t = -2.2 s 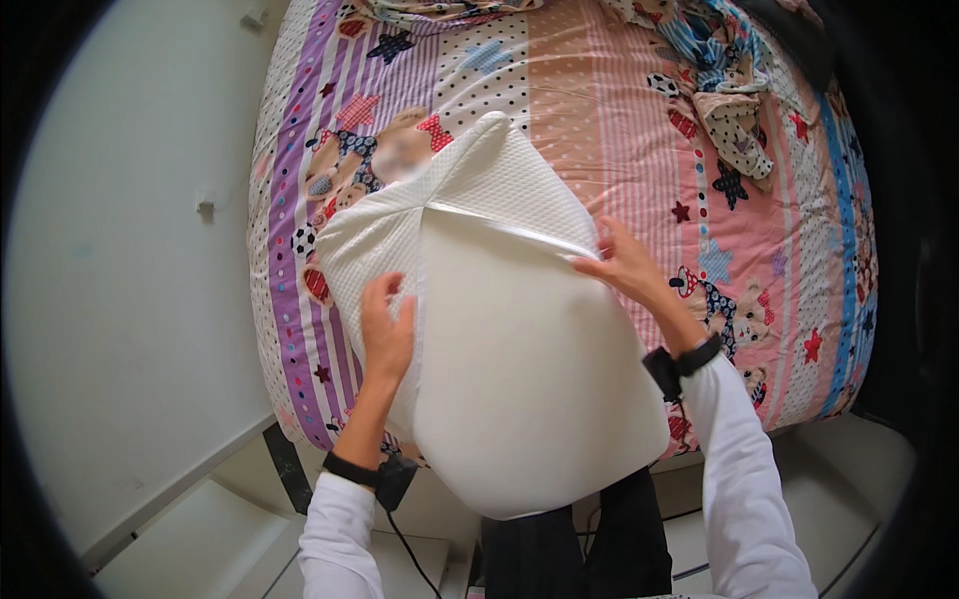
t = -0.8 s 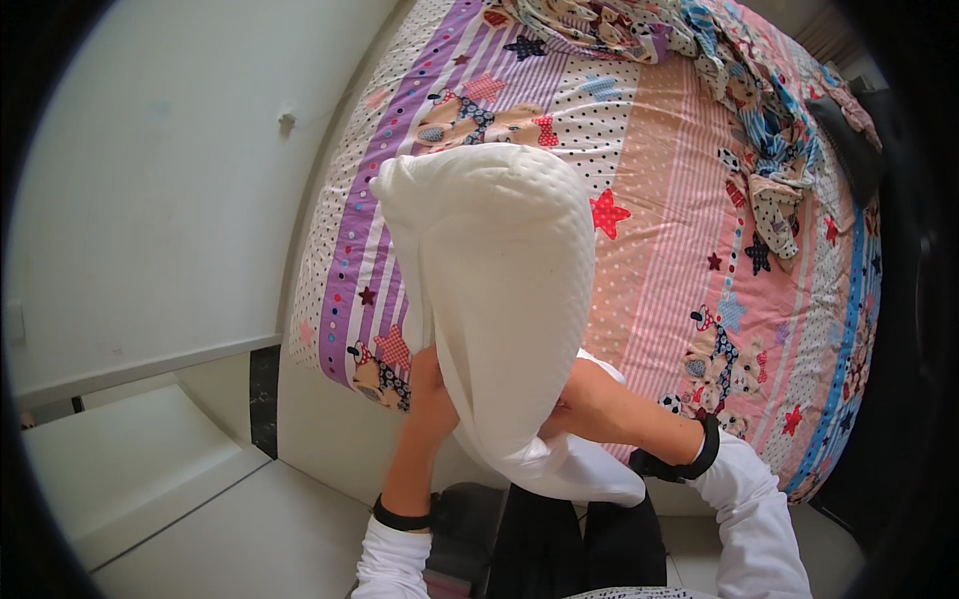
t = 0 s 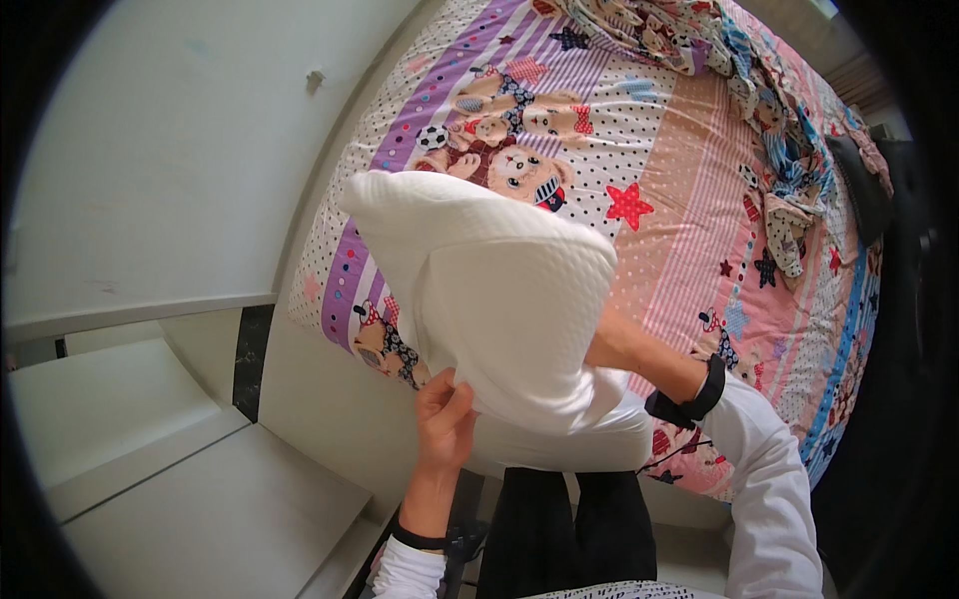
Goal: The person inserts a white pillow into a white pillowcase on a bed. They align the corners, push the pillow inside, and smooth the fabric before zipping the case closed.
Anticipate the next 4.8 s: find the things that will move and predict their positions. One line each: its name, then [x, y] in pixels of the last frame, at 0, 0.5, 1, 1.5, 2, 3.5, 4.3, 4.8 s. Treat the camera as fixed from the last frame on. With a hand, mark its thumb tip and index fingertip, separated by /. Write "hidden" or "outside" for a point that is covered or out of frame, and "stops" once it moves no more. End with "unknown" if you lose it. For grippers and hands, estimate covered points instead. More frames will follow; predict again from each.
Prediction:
white foam pillow: [517, 344] [531, 309] [523, 287] [539, 310] [553, 318] [619, 291] [667, 259] [693, 243]
white quilted pillowcase: [494, 292] [509, 217] [507, 200] [521, 266] [534, 287] [623, 187] [627, 191] [619, 209]
left hand: [463, 386]/[475, 372] [558, 293]/[559, 267] [409, 255]/[416, 251] [518, 392]/[516, 362] [548, 387]/[550, 376] [527, 428]/[526, 414] [603, 302]/[608, 273] [630, 340]/[628, 337]
right hand: [548, 335]/[531, 298] [612, 266]/[613, 233] [632, 273]/[639, 255] [525, 225]/[512, 203] [489, 252]/[492, 218] [564, 446]/[576, 388] [756, 327]/[773, 301] [806, 308]/[825, 273]

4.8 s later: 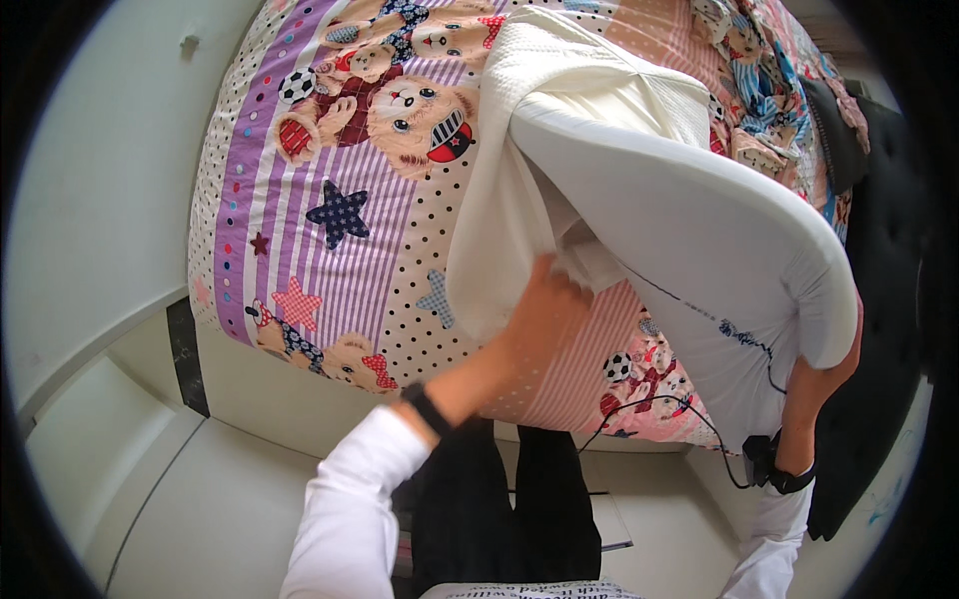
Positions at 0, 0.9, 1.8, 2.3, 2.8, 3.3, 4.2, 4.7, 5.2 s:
white foam pillow: [659, 202] [582, 266] [440, 269] [415, 264] [419, 283] [435, 239] [424, 245] [393, 303] [427, 259]
white quilted pillowcase: [554, 150] [519, 239] [407, 216] [358, 232] [389, 229] [373, 270] [391, 249] [425, 222] [413, 282]
left hand: [573, 314]/[570, 308] [527, 416]/[526, 412] [335, 312]/[332, 307] [296, 303]/[298, 296] [448, 435]/[393, 376] [508, 320]/[458, 274] [511, 307]/[499, 293] [494, 349]/[476, 323] [470, 394]/[451, 393]
right hand: [805, 315]/[836, 280] [585, 378]/[549, 330] [412, 301]/[359, 287] [388, 281]/[373, 276] [387, 271]/[354, 251] [542, 302]/[530, 220] [501, 192]/[449, 136] [441, 357]/[412, 352] [452, 333]/[452, 326]

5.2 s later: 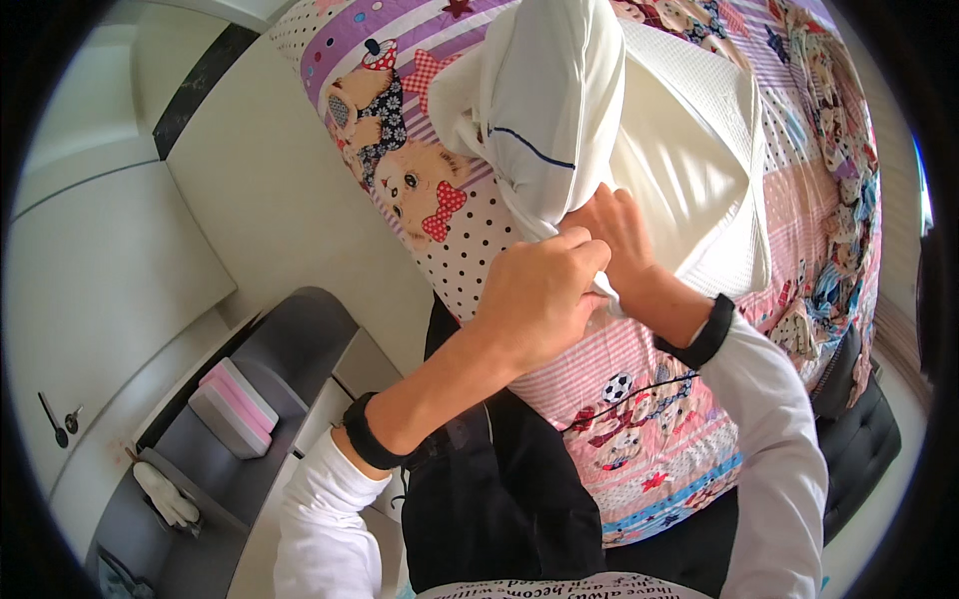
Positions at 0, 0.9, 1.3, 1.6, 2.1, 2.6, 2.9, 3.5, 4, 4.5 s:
white foam pillow: [622, 157] [615, 168] [604, 169] [600, 173] [573, 154] [587, 191] [572, 192] [582, 163] [578, 166] [613, 178]
white quilted pillowcase: [629, 157] [619, 167] [622, 169] [631, 161] [596, 133] [589, 135] [569, 137] [585, 159] [579, 165] [604, 167]
left hand: [588, 294]/[578, 278] [489, 274]/[497, 270] [415, 154]/[421, 138] [461, 115]/[450, 92] [435, 81]/[433, 78] [519, 164]/[531, 141] [419, 142]/[425, 121] [482, 166]/[423, 84] [448, 167]/[405, 120] [474, 215]/[439, 164]
right hand: [573, 233]/[578, 227] [477, 276]/[463, 256] [549, 118]/[552, 57] [534, 126]/[513, 57] [535, 141]/[538, 124] [547, 145]/[552, 115] [551, 135]/[560, 104] [580, 116]/[599, 83] [669, 195]/[710, 171] [748, 217]/[751, 175]

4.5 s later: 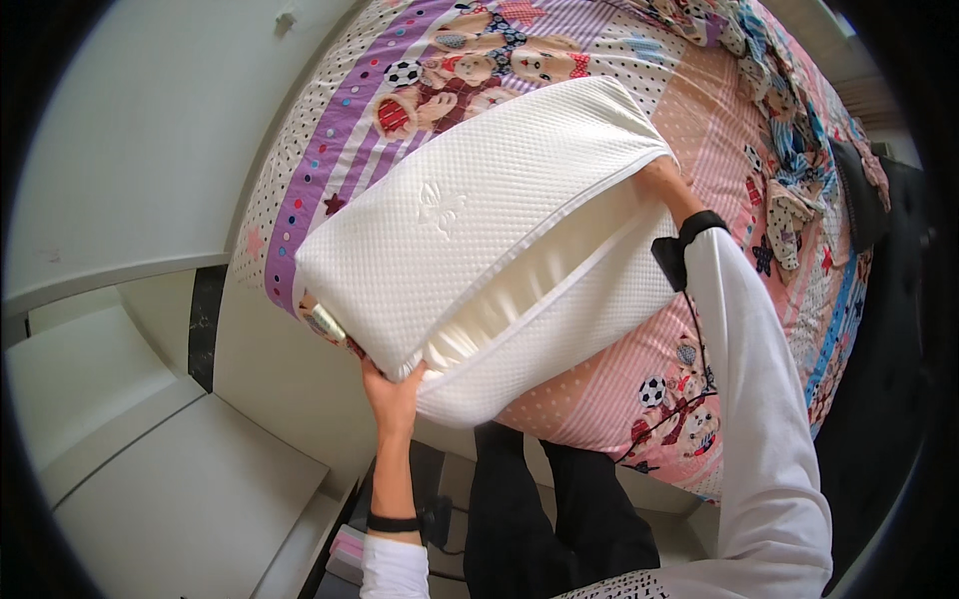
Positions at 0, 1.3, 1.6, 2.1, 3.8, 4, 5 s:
white foam pillow: [502, 255] [501, 272] [507, 258] [498, 288] [501, 316] [489, 317] [474, 308]
white quilted pillowcase: [494, 247] [504, 256] [513, 241] [503, 272] [495, 297] [493, 294] [467, 297]
left hand: [422, 360]/[381, 337] [419, 369]/[416, 347] [372, 356]/[382, 348] [372, 355]/[382, 357] [397, 343]/[399, 344] [398, 342]/[403, 344] [385, 352]/[365, 338]
right hand: [643, 171]/[620, 131] [633, 155]/[639, 145] [667, 144]/[676, 128] [668, 264]/[665, 247] [616, 363]/[576, 345] [484, 344]/[427, 339] [407, 314]/[405, 311]

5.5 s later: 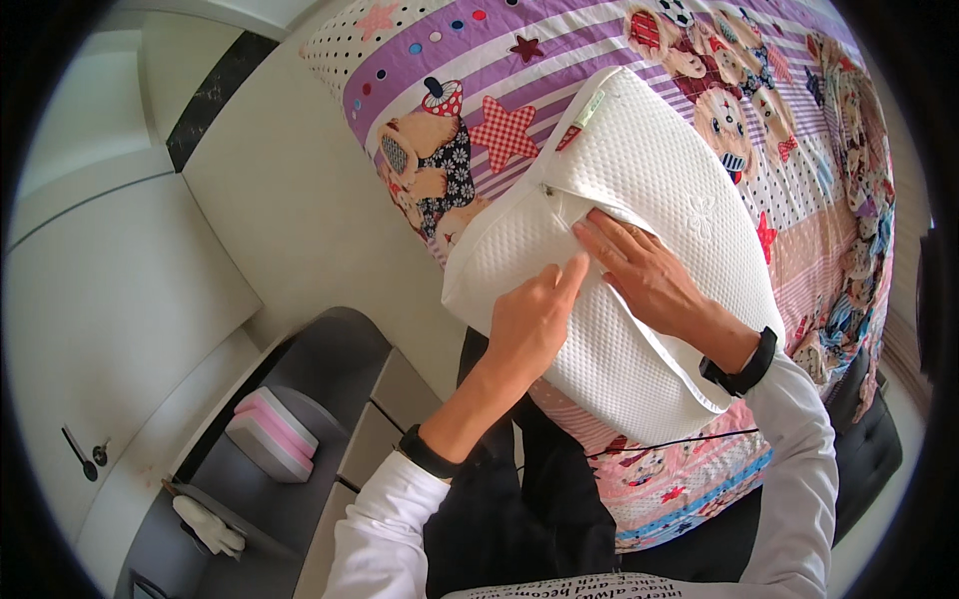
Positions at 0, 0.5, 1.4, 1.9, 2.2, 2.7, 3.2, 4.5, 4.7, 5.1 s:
white foam pillow: [629, 270] [623, 267] [620, 269] [614, 272] [613, 270] [605, 278] [620, 296] [633, 327] [633, 317] [656, 309]
white quilted pillowcase: [629, 262] [624, 259] [620, 261] [611, 266] [605, 266] [602, 271] [621, 281] [635, 313] [635, 304] [659, 296]
left hand: [566, 289]/[575, 265] [536, 261]/[538, 248] [464, 298]/[454, 288] [546, 288]/[520, 294] [559, 285]/[542, 303] [494, 214]/[473, 205] [575, 220]/[535, 193] [553, 145]/[540, 145] [539, 124]/[529, 128] [604, 104]/[596, 105]
right hand: [612, 279]/[587, 231] [578, 269]/[550, 219] [601, 245]/[601, 204] [550, 335]/[533, 321] [527, 320]/[516, 307] [532, 316]/[518, 306] [524, 341]/[514, 332] [501, 378]/[496, 359] [511, 402]/[502, 388] [524, 402]/[516, 396]

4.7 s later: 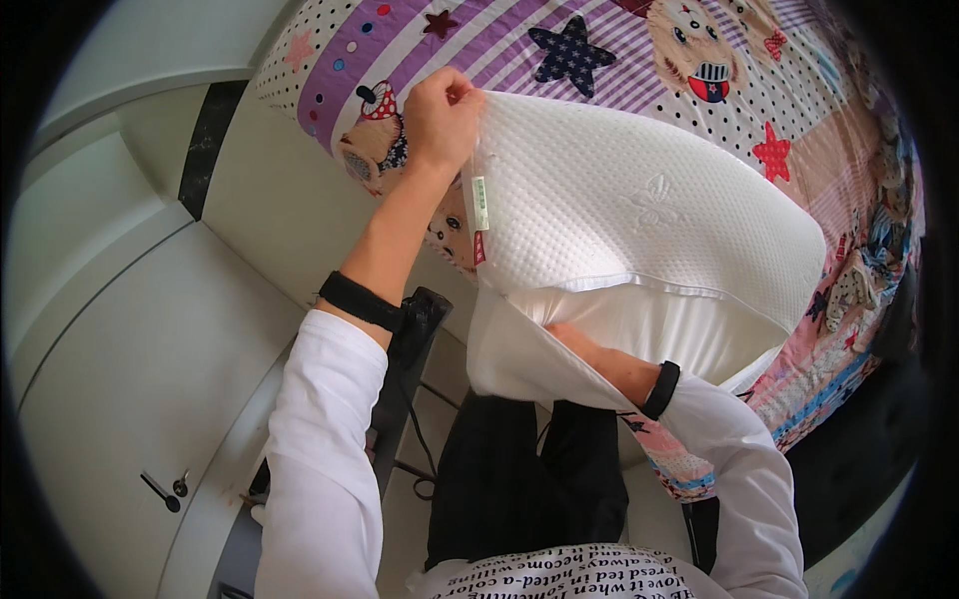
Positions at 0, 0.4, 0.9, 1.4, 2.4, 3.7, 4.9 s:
white foam pillow: [637, 270] [655, 260] [650, 255] [629, 234] [656, 251] [713, 265] [693, 261]
white quilted pillowcase: [637, 255] [655, 245] [650, 247] [630, 226] [662, 246] [716, 260] [697, 256]
left hand: [482, 94]/[474, 100] [533, 53]/[525, 57] [500, 308]/[484, 277] [446, 257]/[420, 241] [614, 305]/[647, 280] [729, 285]/[726, 268] [699, 326]/[716, 288]
right hand: [533, 370]/[525, 357] [541, 370]/[534, 365] [609, 354]/[597, 318] [625, 278]/[636, 262] [750, 346]/[760, 337] [775, 258]/[769, 258] [689, 360]/[714, 347]

